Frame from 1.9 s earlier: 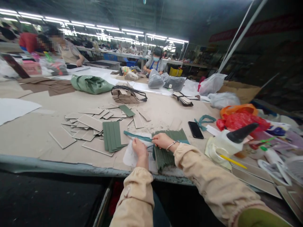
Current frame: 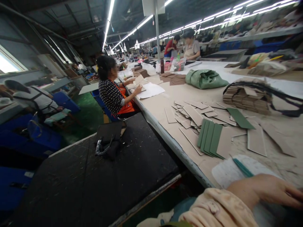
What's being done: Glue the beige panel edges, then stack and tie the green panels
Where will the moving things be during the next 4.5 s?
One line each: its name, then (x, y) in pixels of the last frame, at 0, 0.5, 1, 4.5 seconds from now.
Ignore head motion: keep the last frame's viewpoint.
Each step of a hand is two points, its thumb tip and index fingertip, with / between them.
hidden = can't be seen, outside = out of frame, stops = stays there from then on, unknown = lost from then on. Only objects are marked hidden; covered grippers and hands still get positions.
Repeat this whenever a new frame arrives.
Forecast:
teal fabric tie: (244, 168) outside outside hidden
left hand: (297, 209)/outside outside outside unknown

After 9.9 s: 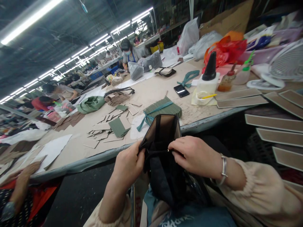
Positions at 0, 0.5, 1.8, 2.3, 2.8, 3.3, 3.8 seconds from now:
black handbag: (166, 161) (169, 164) (194, 159) (178, 162) (167, 164) (163, 166) (161, 157)
left hand: (143, 150)/(146, 144) (148, 152)/(151, 147) (195, 102)/(192, 98) unknown
right hand: (176, 154)/(169, 153) (174, 172)/(169, 167) (186, 137)/(185, 137) unknown

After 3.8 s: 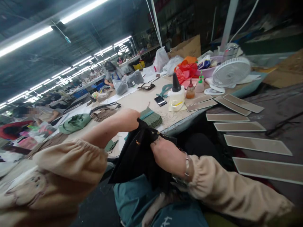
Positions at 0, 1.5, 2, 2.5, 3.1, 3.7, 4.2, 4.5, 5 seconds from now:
stack of green panels: (151, 118) (151, 118) (151, 118) (151, 118) (151, 118) (143, 125) (138, 121) (136, 119) (134, 117)
teal fabric tie: (133, 127) (133, 127) (133, 127) (133, 127) (133, 127) (133, 127) (128, 122) (125, 119) (124, 119)
black handbag: (142, 158) (145, 126) (143, 139) (138, 116) (156, 133) (122, 134) (112, 143) (110, 146) (114, 139)
left hand: (138, 124)/(137, 124) (125, 97)/(126, 98) (120, 97)/(121, 101) (102, 81)/(107, 81) (127, 128)/(130, 125) (107, 149)/(110, 147) (109, 167)/(112, 163) (99, 165)/(104, 164) (98, 152)/(101, 147)
right hand: (155, 155)/(153, 155) (144, 149)/(144, 146) unknown

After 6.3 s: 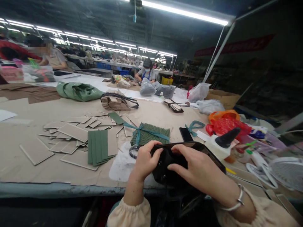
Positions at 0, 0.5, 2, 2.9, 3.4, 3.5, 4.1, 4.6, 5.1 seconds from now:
black handbag: (182, 177) (182, 172) (188, 174) (190, 175) (189, 174) (189, 174) (190, 177) (194, 176) (196, 175)
left hand: (160, 149)/(162, 146) (162, 149)/(165, 147) (171, 150)/(172, 150) (175, 150)/(176, 151) (175, 150)/(177, 152) (176, 150)/(177, 152) (181, 148)/(177, 153) (180, 148)/(174, 155) (180, 149)/(174, 155)
right hand: (172, 164)/(172, 151) (175, 152)/(173, 154) (179, 147)/(182, 154) (189, 148)/(191, 153) (189, 147)/(191, 152) (189, 147)/(192, 152) (189, 146)/(192, 150) (200, 146)/(199, 150) (200, 145)/(199, 149)

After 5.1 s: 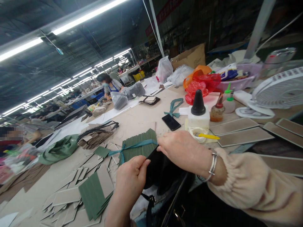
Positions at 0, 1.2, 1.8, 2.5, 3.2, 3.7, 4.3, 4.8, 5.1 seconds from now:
black handbag: (168, 183) (170, 184) (175, 178) (177, 178) (179, 183) (177, 182) (169, 186) outside outside
left hand: (146, 161)/(144, 171) (154, 153)/(156, 151) (154, 151)/(156, 157) (156, 153)/(158, 158) (160, 147)/(159, 155) (168, 146)/(167, 150) (156, 138)/(155, 145) (146, 184)/(143, 199) unknown
right hand: (160, 146)/(163, 148) (161, 145)/(163, 148) (170, 139)/(174, 142) (169, 138)/(173, 141) (175, 148)/(176, 141) (202, 183)/(203, 147) outside/(185, 204) outside/(206, 195) (211, 218)/(195, 193)

